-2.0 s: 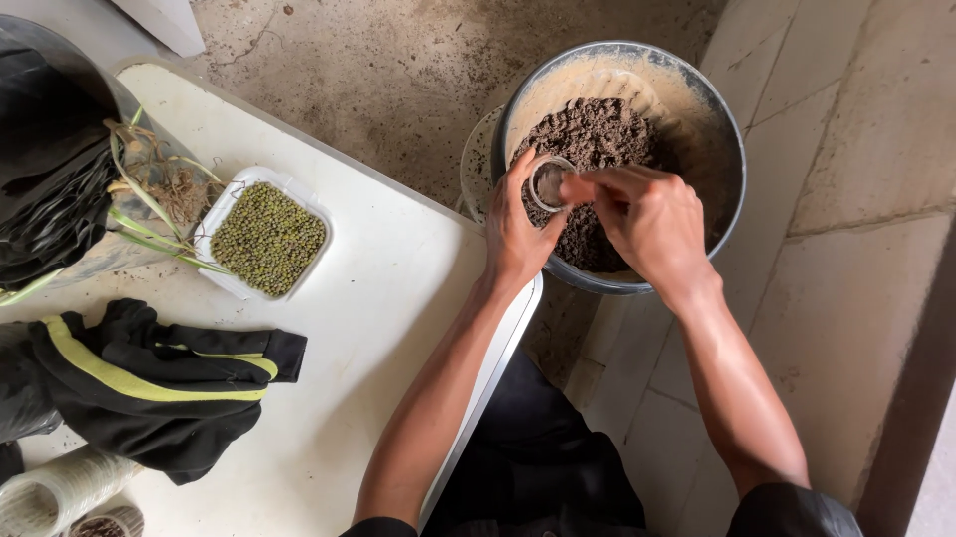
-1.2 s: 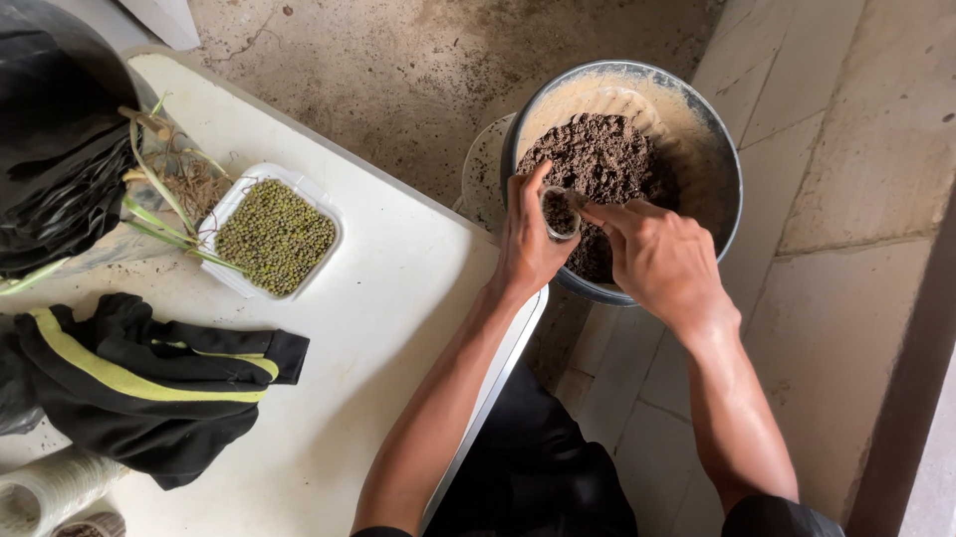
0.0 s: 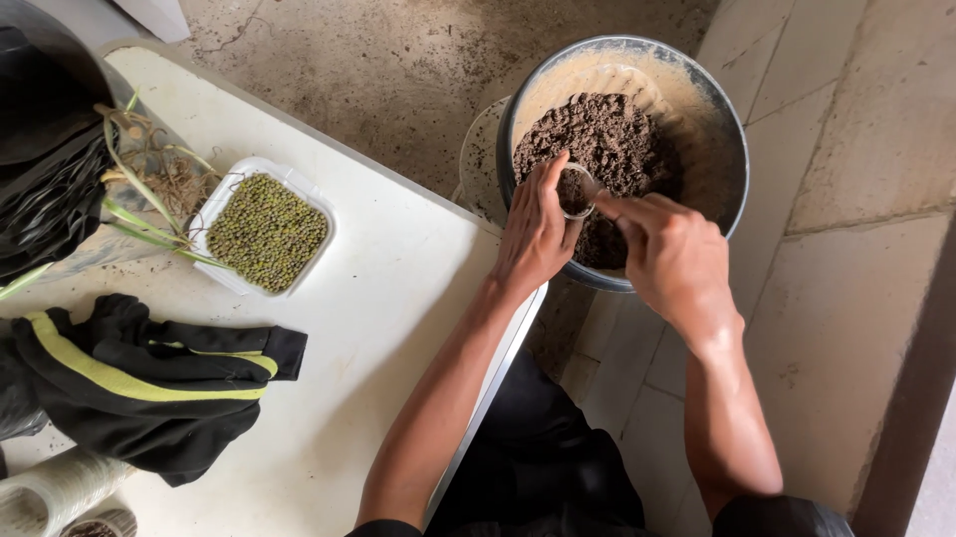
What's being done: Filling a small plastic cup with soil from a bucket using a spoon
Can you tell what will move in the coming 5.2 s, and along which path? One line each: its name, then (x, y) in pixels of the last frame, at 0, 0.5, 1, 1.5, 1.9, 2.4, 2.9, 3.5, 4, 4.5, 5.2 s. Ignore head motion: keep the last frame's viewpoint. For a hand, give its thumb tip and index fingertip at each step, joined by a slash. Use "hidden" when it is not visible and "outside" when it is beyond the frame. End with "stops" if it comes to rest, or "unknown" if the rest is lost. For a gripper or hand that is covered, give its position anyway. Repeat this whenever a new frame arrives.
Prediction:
small clear plastic cup: (574, 191) (572, 193) (573, 196) (573, 196) (574, 198) (576, 202) (575, 203) (544, 183) (547, 184) (557, 195) (543, 187)
pink plastic spoon: (596, 195) (579, 206) (589, 194) (588, 200) (585, 204) (590, 216) (589, 205) (608, 126) (567, 144) (562, 159) (552, 166)
left hand: (581, 211)/(568, 151) (575, 211)/(567, 156) (575, 211)/(570, 156) (567, 216)/(570, 156) (565, 218)/(575, 161) (560, 224)/(577, 164) (565, 225)/(575, 165) (565, 202)/(521, 147) (573, 200)/(527, 151) (581, 209)/(543, 159) (569, 202)/(524, 150)
right hand: (622, 221)/(595, 206) (593, 223)/(567, 218) (611, 220)/(586, 210) (609, 220)/(586, 209) (610, 225)/(577, 217) (648, 237)/(594, 230) (640, 224)/(586, 217) (621, 138)/(603, 135) (571, 141)/(578, 141) (575, 153)/(573, 167) (562, 164)/(562, 166)

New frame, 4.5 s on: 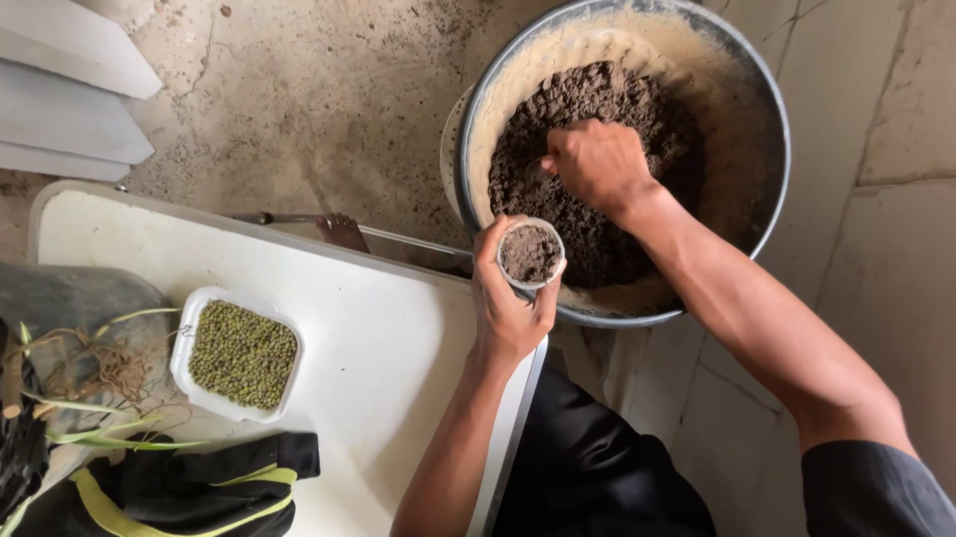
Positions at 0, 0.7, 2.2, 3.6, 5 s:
small clear plastic cup: (529, 254) (511, 247) (548, 233) (565, 257) (566, 256)
pink plastic spoon: (548, 163) (535, 180) (546, 132) (595, 249) (585, 287)
left hand: (564, 260)/(502, 218) (547, 255)/(477, 212) (575, 249)/(528, 194) (588, 251)/(533, 214) (583, 257)/(539, 222)
right hand: (562, 152)/(564, 167) (547, 175)/(547, 177) (575, 136)/(565, 128) (643, 260)/(600, 251) (634, 286)/(585, 291)

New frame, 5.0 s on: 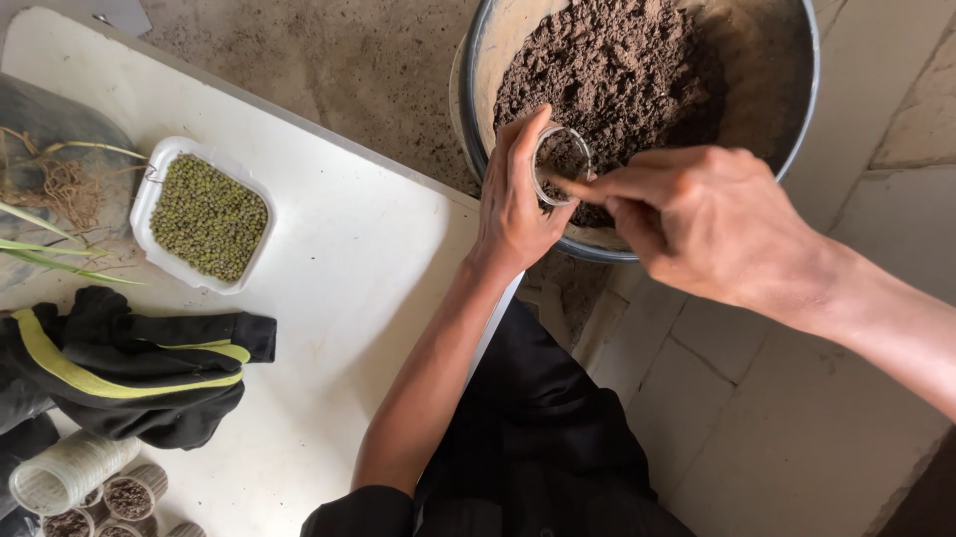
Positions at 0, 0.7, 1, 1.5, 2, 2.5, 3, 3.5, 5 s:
pink plastic spoon: (574, 186) (581, 190) (582, 178) (583, 192) (596, 150) (602, 146) (602, 151) (591, 157) (576, 194)
left hand: (578, 172)/(539, 116) (563, 177)/(549, 116) (602, 178)/(562, 127) (598, 203)/(550, 124) (585, 177)/(545, 113) (581, 172)/(537, 113) (593, 178)/(547, 125) (585, 175)/(550, 126) (586, 171)/(532, 111)
right hand: (625, 192)/(573, 191) (622, 203)/(581, 192) (617, 198)/(586, 182) (613, 220)/(585, 196) (648, 164)/(605, 144) (624, 176)/(603, 159) (640, 181)/(605, 148) (633, 180)/(590, 156) (619, 208)/(577, 194)

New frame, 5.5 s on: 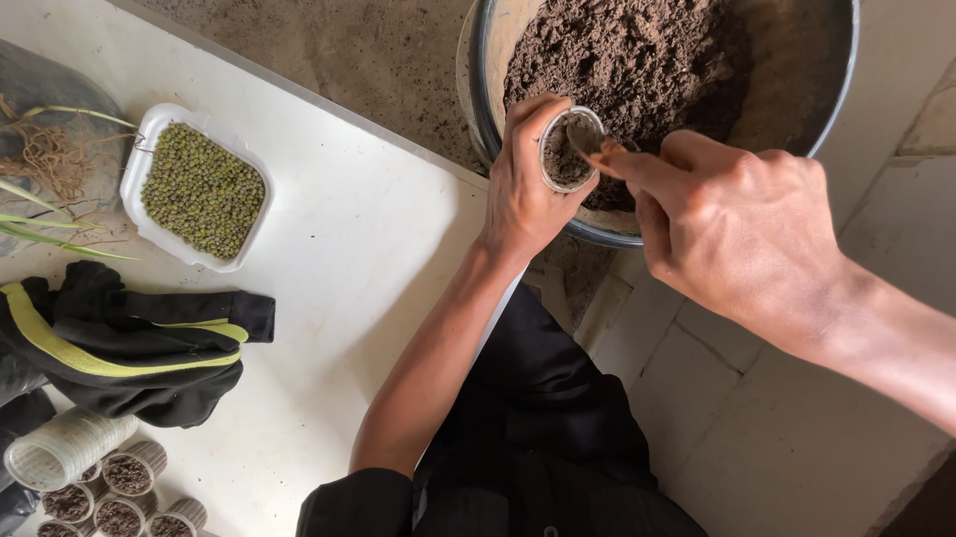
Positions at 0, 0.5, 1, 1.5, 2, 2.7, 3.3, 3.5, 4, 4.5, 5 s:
pink plastic spoon: (605, 151) (607, 152) (592, 160) (600, 158) (656, 159) (651, 184) (649, 86) (591, 105) (584, 115) (588, 118) (617, 97)
left hand: (603, 159)/(564, 104) (596, 158)/(573, 110) (591, 171)/(571, 109) (591, 156)/(566, 106) (595, 138)/(556, 82) (595, 138)/(561, 87) (606, 148)/(520, 70) (606, 154)/(519, 66) (606, 158)/(528, 73) (605, 158)/(528, 72) (598, 159)/(523, 79)
right hand: (653, 177)/(610, 158) (661, 173)/(613, 154) (644, 187)/(601, 161) (652, 174)/(614, 166) (676, 160)/(681, 161) (679, 175)/(646, 181) (681, 88)/(646, 75) (688, 120)/(619, 80) (680, 122)/(614, 100) (673, 114)/(610, 104) (680, 93)/(639, 53)

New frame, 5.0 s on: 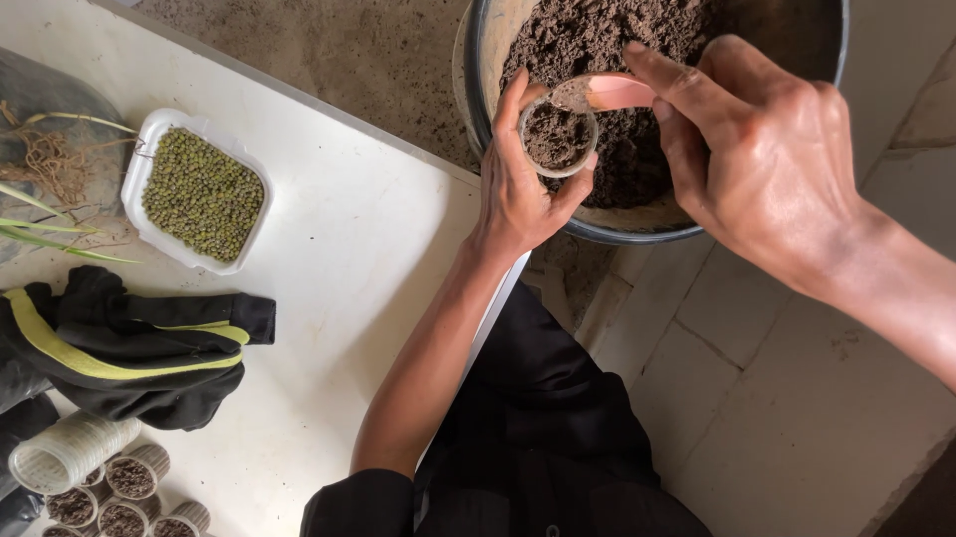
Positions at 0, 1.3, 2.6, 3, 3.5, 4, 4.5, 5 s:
small clear plastic cup: (557, 136) (570, 155) (573, 159) (566, 160) (568, 155) (574, 158) (560, 150) (551, 135)
pink plastic spoon: (609, 92) (604, 131) (584, 151) (595, 152) (596, 140) (584, 155) (582, 141) (583, 138)
left hand: (593, 155)/(517, 77) (605, 159)/(559, 104) (581, 164)/(561, 113) (592, 152)/(565, 114) (600, 156)/(565, 108) (598, 162)/(570, 109) (578, 148)/(556, 100) (575, 143)/(536, 71)
right hand: (672, 87)/(630, 48) (673, 151)/(610, 134) (656, 174)/(587, 156) (660, 145)/(578, 159) (630, 151)/(597, 143) (660, 170)/(592, 164) (664, 175)/(586, 146) (613, 178)/(584, 168)

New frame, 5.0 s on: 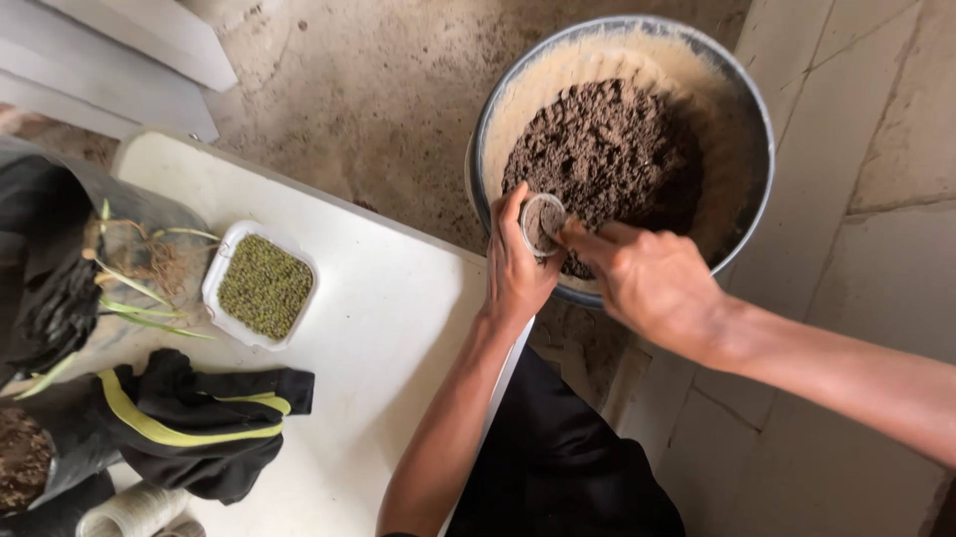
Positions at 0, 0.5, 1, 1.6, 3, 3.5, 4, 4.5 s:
small clear plastic cup: (542, 225) (545, 224) (539, 216) (539, 221) (521, 211) stops
pink plastic spoon: (565, 227) (568, 218) (574, 195) (565, 225) (597, 241) (586, 260) stops
left hand: (564, 230)/(524, 180) (564, 237)/(530, 190) (564, 229)/(524, 187) (563, 228)/(526, 185) (544, 237)/(482, 172) (548, 230)/(479, 175) (556, 225)/(481, 175) (563, 226)/(480, 177)
right hand: (591, 256)/(569, 249) (597, 235)/(577, 230) (614, 219)/(598, 212) (611, 211)/(591, 214) (619, 230)/(614, 223) (601, 239)/(593, 241) (612, 241)/(599, 254) (607, 237)/(594, 255)

